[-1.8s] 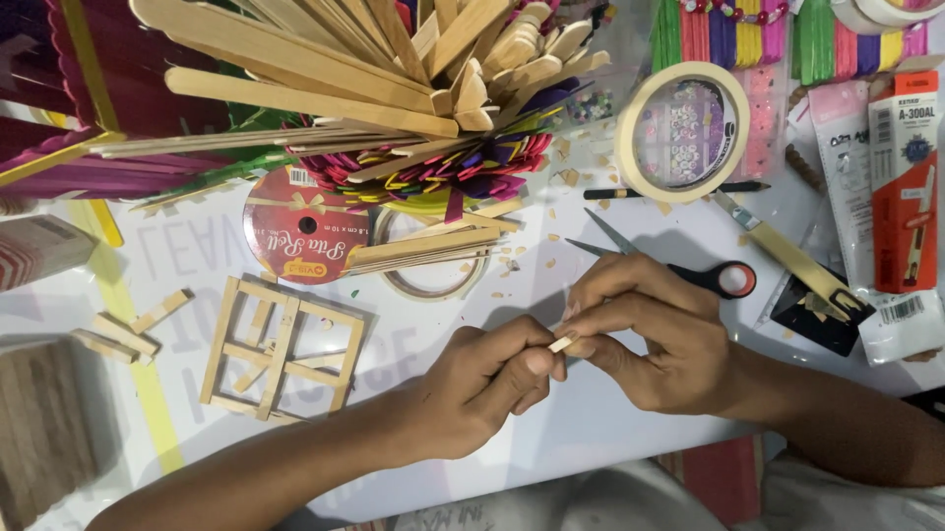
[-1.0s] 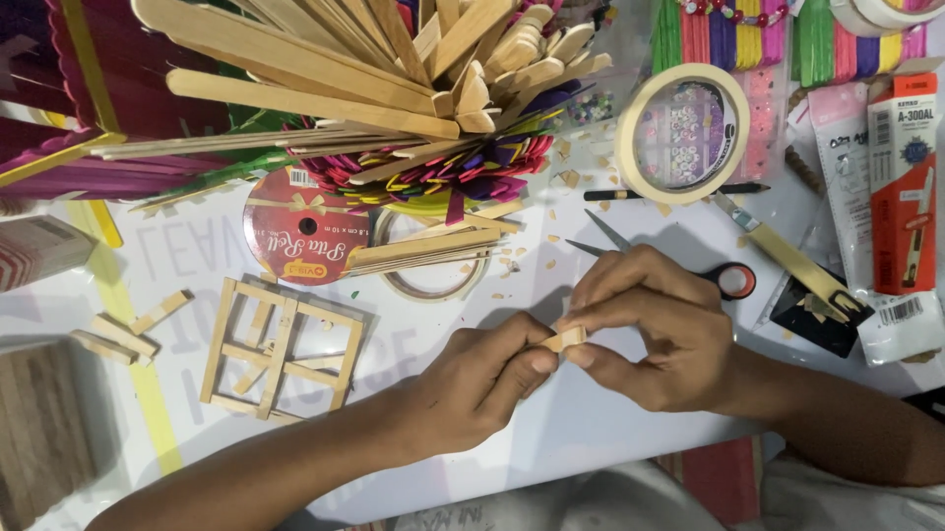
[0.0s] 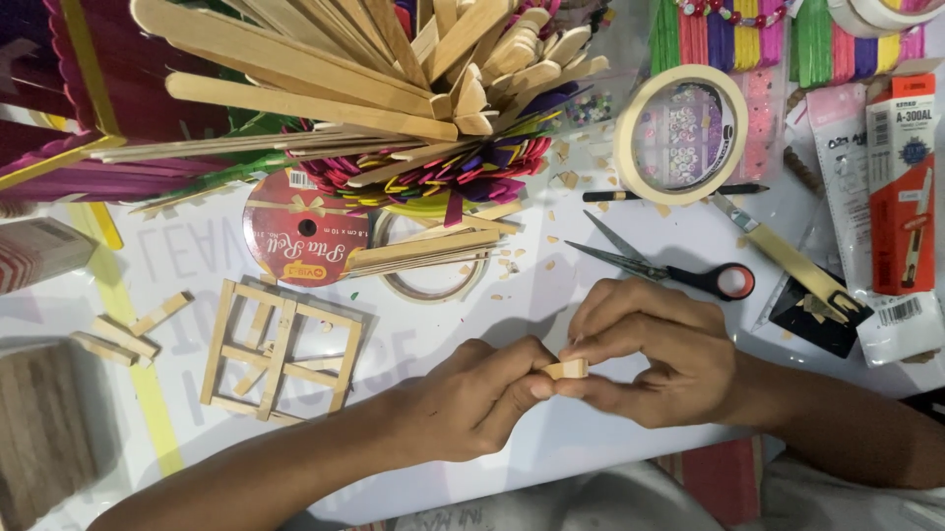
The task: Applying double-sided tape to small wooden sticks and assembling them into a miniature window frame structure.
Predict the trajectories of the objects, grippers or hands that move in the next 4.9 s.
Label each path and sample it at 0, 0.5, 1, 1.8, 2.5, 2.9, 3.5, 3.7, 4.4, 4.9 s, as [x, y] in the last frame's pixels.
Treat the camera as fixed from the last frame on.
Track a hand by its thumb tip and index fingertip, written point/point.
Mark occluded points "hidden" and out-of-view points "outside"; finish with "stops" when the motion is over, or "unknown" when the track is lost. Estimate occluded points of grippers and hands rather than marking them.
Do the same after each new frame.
taped wooden stick stack: [564, 369] [566, 367] [574, 391] [589, 293] [538, 331] [547, 332] [562, 290] [565, 287] [634, 257] [570, 344]
miniature wooden window frame: [281, 355] [281, 355] [281, 355] [281, 355] [281, 355] [281, 355] [299, 384] [320, 428] [487, 349] [540, 346]
left hand: [543, 384]/[546, 383] [544, 383]/[546, 391] [550, 392]/[541, 411] [510, 326]/[515, 296] [512, 355]/[505, 339] [419, 368]/[409, 317] [260, 345]/[249, 300] [270, 390]/[277, 357] [473, 481]/[456, 509] [486, 460]/[488, 449]
right hand: [558, 386]/[569, 348] [576, 418]/[558, 338] [571, 400]/[578, 374] [673, 282]/[652, 267] [555, 332]/[552, 320] [562, 336]/[560, 327] [574, 299]/[573, 283] [578, 297]/[577, 281] [643, 273]/[636, 255] [586, 364]/[586, 327]

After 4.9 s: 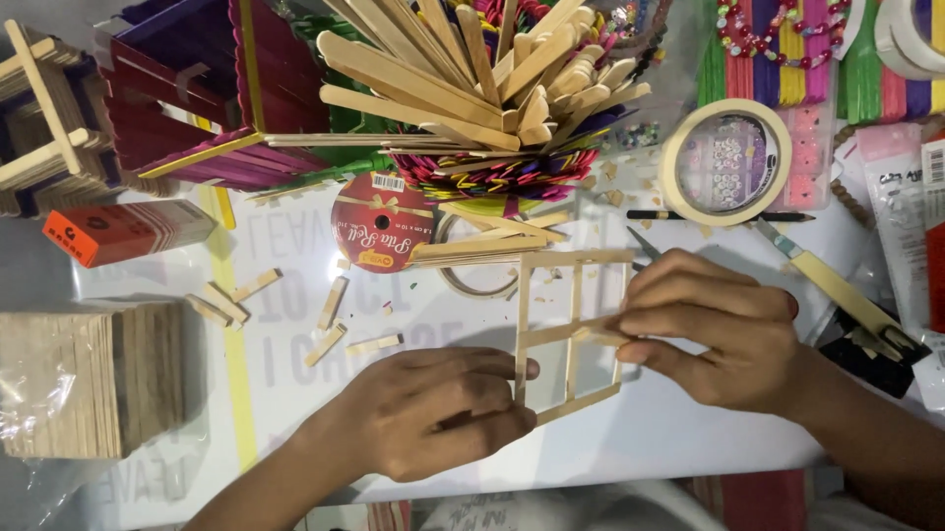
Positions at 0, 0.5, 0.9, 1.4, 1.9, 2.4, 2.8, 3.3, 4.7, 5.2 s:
taped wooden stick stack: [602, 335] [595, 364] [573, 348] [575, 336] [579, 326] [567, 323] [567, 332] [579, 344] [572, 386] [577, 328]
miniature wooden window frame: [574, 330] [595, 309] [590, 301] [601, 300] [633, 287] [610, 299] [606, 301] [612, 317] [595, 393] [594, 352]
left hand: [518, 420]/[521, 413] [545, 399]/[554, 391] [531, 379]/[553, 377] [555, 381]/[554, 295] [570, 343]/[583, 309] [561, 345]/[570, 304] [558, 356]/[569, 309] [568, 372]/[580, 330] [549, 402]/[584, 388] [552, 355]/[549, 355]
right hand: [615, 353]/[618, 322] [595, 372]/[594, 356] [581, 355]/[564, 342] [585, 348]/[574, 326] [587, 337]/[596, 311] [573, 393]/[598, 306] [559, 403]/[584, 320] [557, 412]/[596, 329] [613, 368]/[603, 343] [620, 306]/[617, 295]

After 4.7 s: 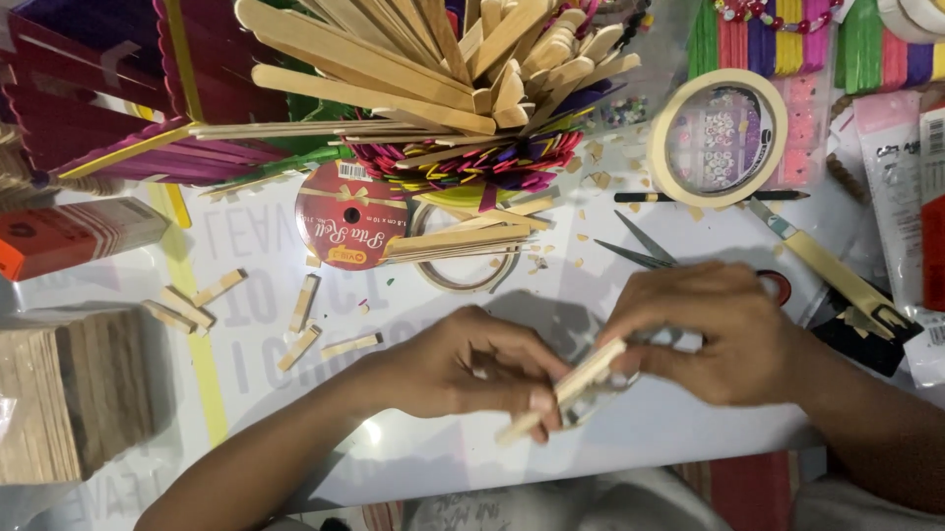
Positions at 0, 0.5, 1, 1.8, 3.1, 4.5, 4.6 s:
taped wooden stick stack: [564, 389] [568, 327] [567, 315] [556, 391] [539, 400] [551, 305] [552, 305]
miniature wooden window frame: [588, 395] [586, 352] [581, 334] [553, 366] [527, 327] [524, 351] [525, 349]
left hand: [540, 407]/[577, 390] [542, 358]/[539, 357] [503, 365]/[512, 336] [504, 421]/[511, 382] [458, 404]/[472, 379] [488, 322]/[469, 268] [487, 322]/[475, 273]
right hand: [606, 371]/[595, 344] [612, 302]/[609, 290] [639, 290]/[630, 275] [590, 380]/[582, 361] [606, 360]/[618, 363] [604, 329]/[600, 306] [605, 332]/[601, 305]

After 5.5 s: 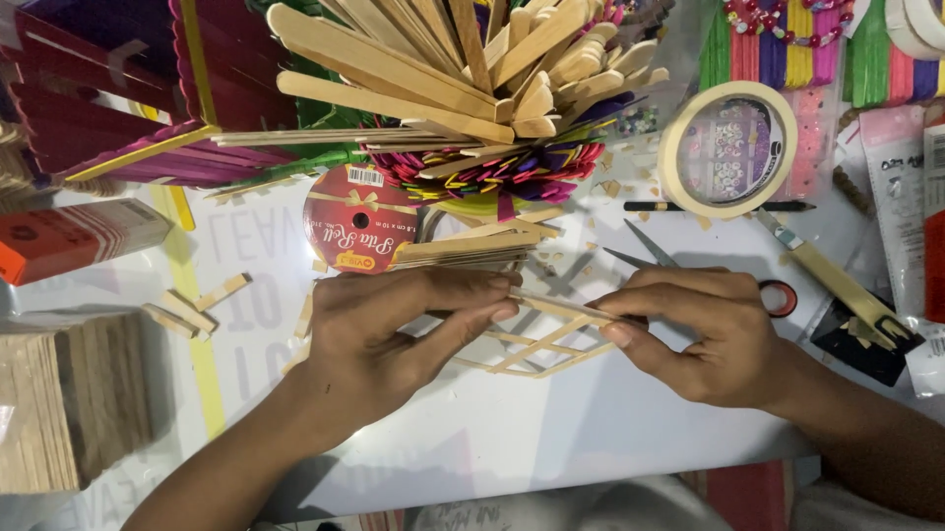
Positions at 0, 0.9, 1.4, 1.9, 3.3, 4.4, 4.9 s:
taped wooden stick stack: [569, 310] [569, 383] [571, 377] [562, 363] [576, 387] [570, 365] [554, 350]
miniature wooden window frame: [539, 344] [541, 345] [542, 329] [546, 313] [564, 343] [389, 384] [422, 374]
left hand: [503, 320]/[501, 293] [504, 411]/[513, 393] [466, 405]/[460, 392] [454, 388]/[463, 349] [473, 428]/[477, 423] [436, 501]/[465, 479] [458, 443]/[467, 440]
right hand: [609, 326]/[600, 310] [627, 386]/[605, 347] [650, 375]/[639, 333] [640, 353]/[648, 323] [647, 347]/[652, 325] [598, 375]/[595, 383] [583, 365]/[561, 342]

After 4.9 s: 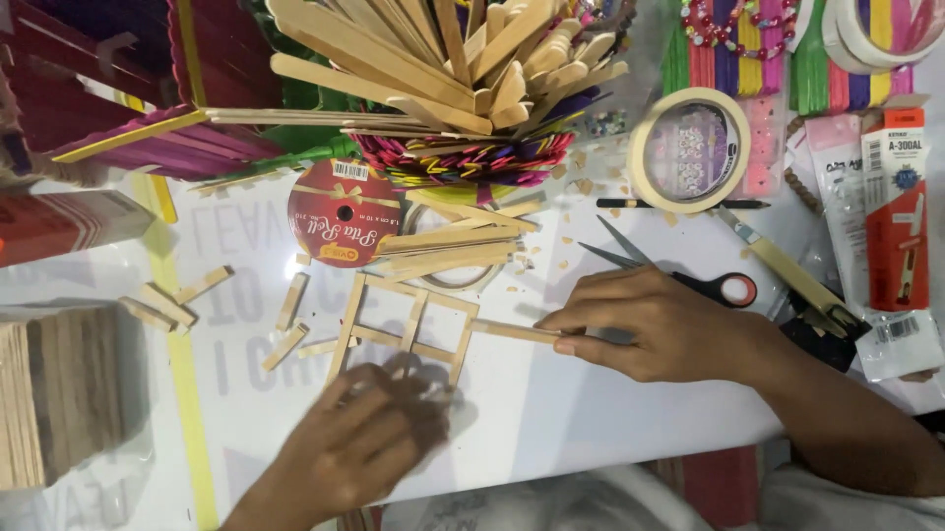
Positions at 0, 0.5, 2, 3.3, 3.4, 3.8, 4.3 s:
taped wooden stick stack: [532, 335] [533, 344] [574, 314] [510, 338] [492, 352] [475, 386] [482, 383]
miniature wooden window frame: [405, 345] [374, 367] [333, 375] stops
white double-sided tape roll: [886, 18] [886, 18] outside [798, 78] [791, 81] stops
left hand: [439, 430]/[448, 425] [354, 356]/[351, 353] [546, 305]/[547, 297] [465, 326]/[455, 352] [455, 342]/[440, 367] [451, 411]/[442, 407] [459, 404]/[447, 398]
right hand: [560, 348]/[539, 328] [554, 341]/[538, 332] outside/[935, 7] [772, 96]/[794, 88] [700, 170]/[715, 138] [574, 279]/[573, 266] [548, 267]/[515, 256]

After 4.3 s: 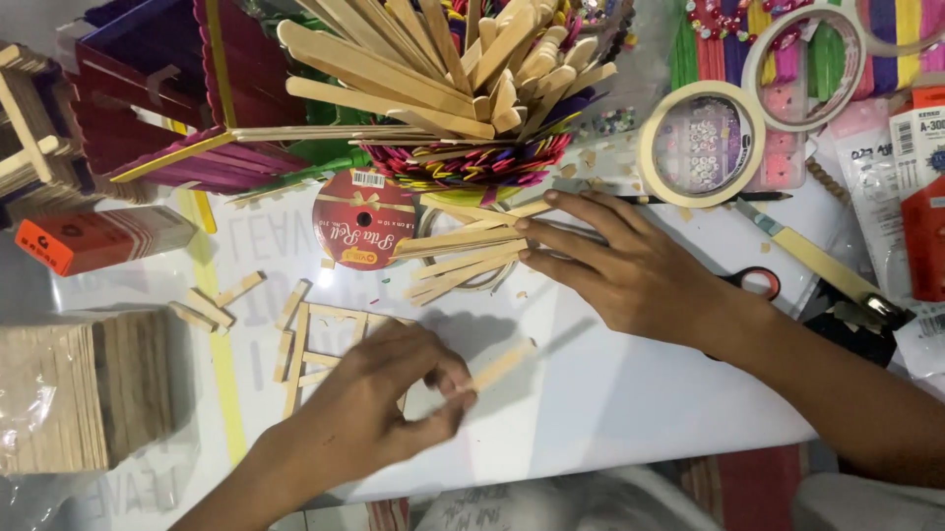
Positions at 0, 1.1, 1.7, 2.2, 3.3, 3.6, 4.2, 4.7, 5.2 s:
taped wooden stick stack: [490, 375] hidden hidden hidden [337, 379] stops
pair of thin wooden sticks: hidden [462, 238] [499, 243] [471, 251] [527, 288] [522, 292] [552, 320] [547, 315] [546, 315]
loose bunch of cut wooden sticks: [470, 255] [473, 252] [494, 253] [486, 258] [462, 256] stops
left hand: [472, 397]/[461, 391] [435, 310]/[420, 292] [441, 252]/[456, 253] [462, 299]/[449, 300] [544, 305]/[543, 268] [530, 305]/[544, 286] [562, 329]/[552, 345] [552, 320]/[560, 340] [553, 316]/[570, 339]
right hand: [560, 264]/[527, 254] [564, 254]/[555, 219] [549, 264]/[547, 232] [538, 269]/[530, 248] [581, 338]/[584, 344] [589, 384]/[568, 339] [565, 408]/[558, 313] [565, 413]/[557, 308] [554, 397]/[555, 312]

